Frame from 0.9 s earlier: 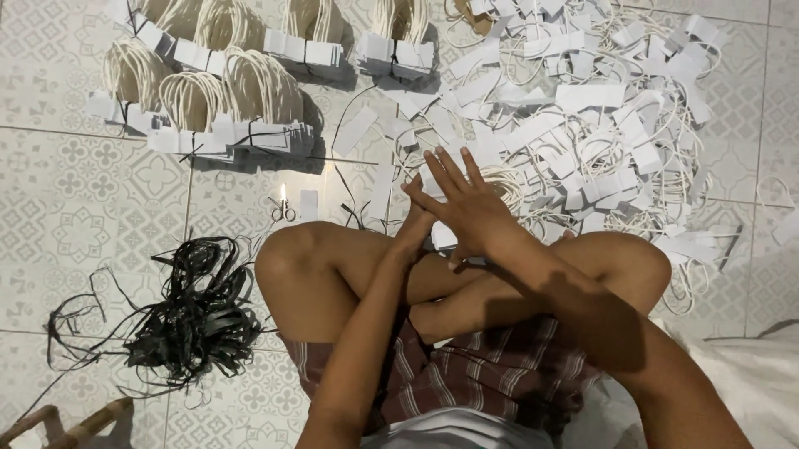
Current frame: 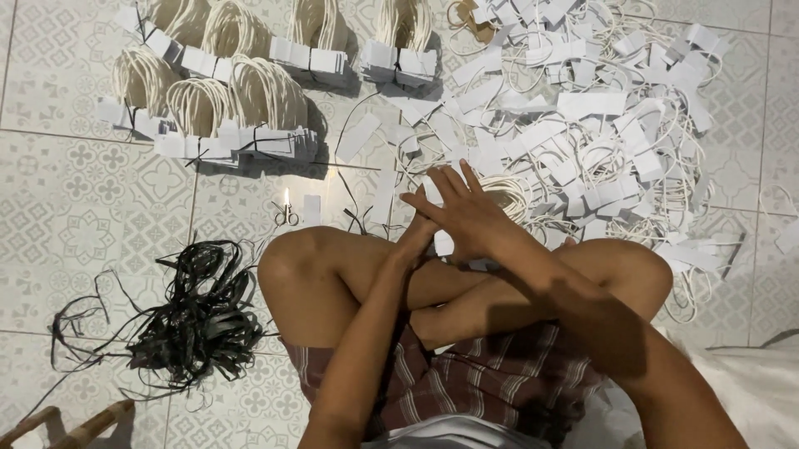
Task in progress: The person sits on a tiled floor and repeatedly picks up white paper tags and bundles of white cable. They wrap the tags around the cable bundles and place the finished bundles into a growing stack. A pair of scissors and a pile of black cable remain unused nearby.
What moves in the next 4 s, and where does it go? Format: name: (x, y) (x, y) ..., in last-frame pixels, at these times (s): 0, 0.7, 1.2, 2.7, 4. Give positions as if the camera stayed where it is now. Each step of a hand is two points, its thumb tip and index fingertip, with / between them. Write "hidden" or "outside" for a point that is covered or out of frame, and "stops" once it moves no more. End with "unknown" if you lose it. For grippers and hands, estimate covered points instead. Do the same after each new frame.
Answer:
untied bundle of white cord loops with paper tags: (481, 208) (415, 174) (422, 178) (352, 166) (365, 183)
left hand: (416, 197)/(422, 196) (382, 195)/(407, 180) (396, 195)/(418, 186) (351, 180)/(318, 190) (376, 198)/(319, 193)
right hand: (454, 264)/(406, 195) (527, 205)/(528, 180) (501, 207)/(511, 177) (482, 216)/(490, 190) (520, 186)/(509, 192)

